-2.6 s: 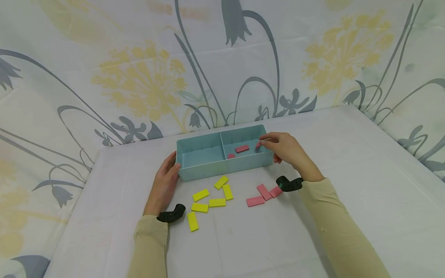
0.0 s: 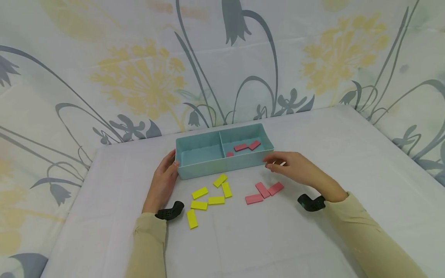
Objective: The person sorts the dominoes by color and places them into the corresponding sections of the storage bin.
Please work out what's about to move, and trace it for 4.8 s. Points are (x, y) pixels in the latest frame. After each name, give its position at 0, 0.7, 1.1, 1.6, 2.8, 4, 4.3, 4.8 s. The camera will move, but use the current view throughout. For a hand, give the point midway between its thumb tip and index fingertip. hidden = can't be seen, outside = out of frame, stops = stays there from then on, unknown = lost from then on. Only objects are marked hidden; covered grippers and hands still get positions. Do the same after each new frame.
pink domino: (275, 188) (275, 188) (275, 188) (275, 188) (274, 183) (270, 169) (269, 162) (271, 154)
right hand: (267, 165) (271, 182) (275, 186) (277, 188) (274, 183) (273, 172) (274, 166) (275, 158)

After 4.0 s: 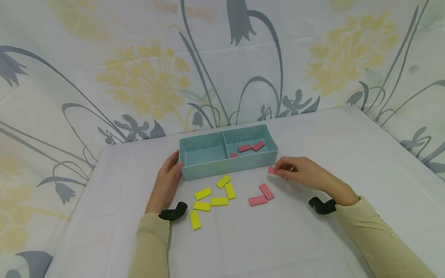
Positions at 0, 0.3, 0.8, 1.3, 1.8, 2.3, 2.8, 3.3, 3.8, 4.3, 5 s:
pink domino: (275, 171) (273, 163) (275, 155) (275, 146) (273, 141) (267, 141) (265, 142) (267, 146) (268, 151) stops
right hand: (277, 173) (278, 167) (280, 159) (281, 150) (279, 144) (271, 145) (269, 146) (269, 144) stops

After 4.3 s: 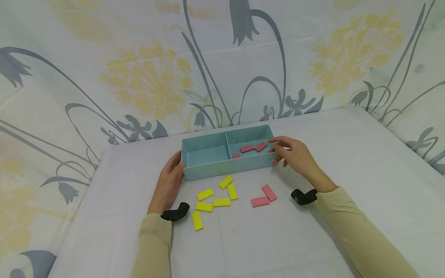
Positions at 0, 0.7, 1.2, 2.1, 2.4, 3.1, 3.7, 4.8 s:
right hand: (273, 144) (274, 143) (270, 149) (266, 177) (266, 180) (263, 187) (261, 189) (264, 191)

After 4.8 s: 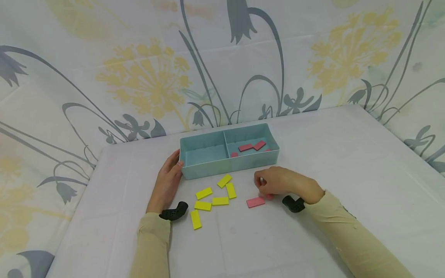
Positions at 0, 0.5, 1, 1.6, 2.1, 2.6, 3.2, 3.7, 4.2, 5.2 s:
pink domino: (268, 195) (268, 193) (265, 188) (259, 172) (262, 157) (260, 147) (255, 145) (253, 146) (252, 151) (252, 151)
right hand: (263, 189) (262, 189) (260, 182) (257, 167) (262, 151) (265, 145) (262, 146) (260, 149) stops

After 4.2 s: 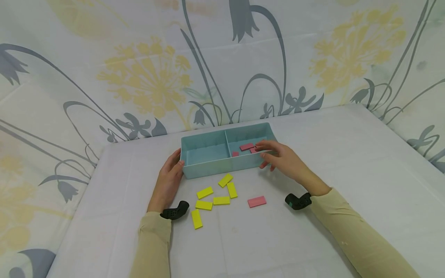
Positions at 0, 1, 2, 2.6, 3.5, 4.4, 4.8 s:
right hand: (260, 151) (262, 150) (253, 185) (253, 197) (253, 205) (251, 203) (250, 202)

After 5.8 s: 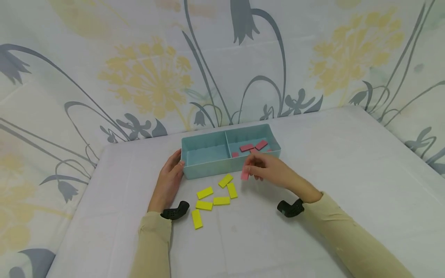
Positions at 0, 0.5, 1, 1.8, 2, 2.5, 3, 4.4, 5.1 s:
pink domino: (245, 174) (246, 149) (241, 139) (238, 139) (237, 139) (235, 143) (235, 147) stops
right hand: (247, 168) (250, 147) (247, 138) (241, 140) (239, 141) (240, 142) (239, 142) (266, 127) (274, 131)

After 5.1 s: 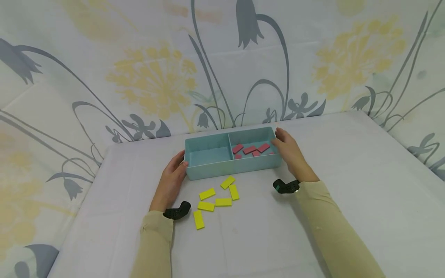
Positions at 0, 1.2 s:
left hand: (188, 157) (186, 167)

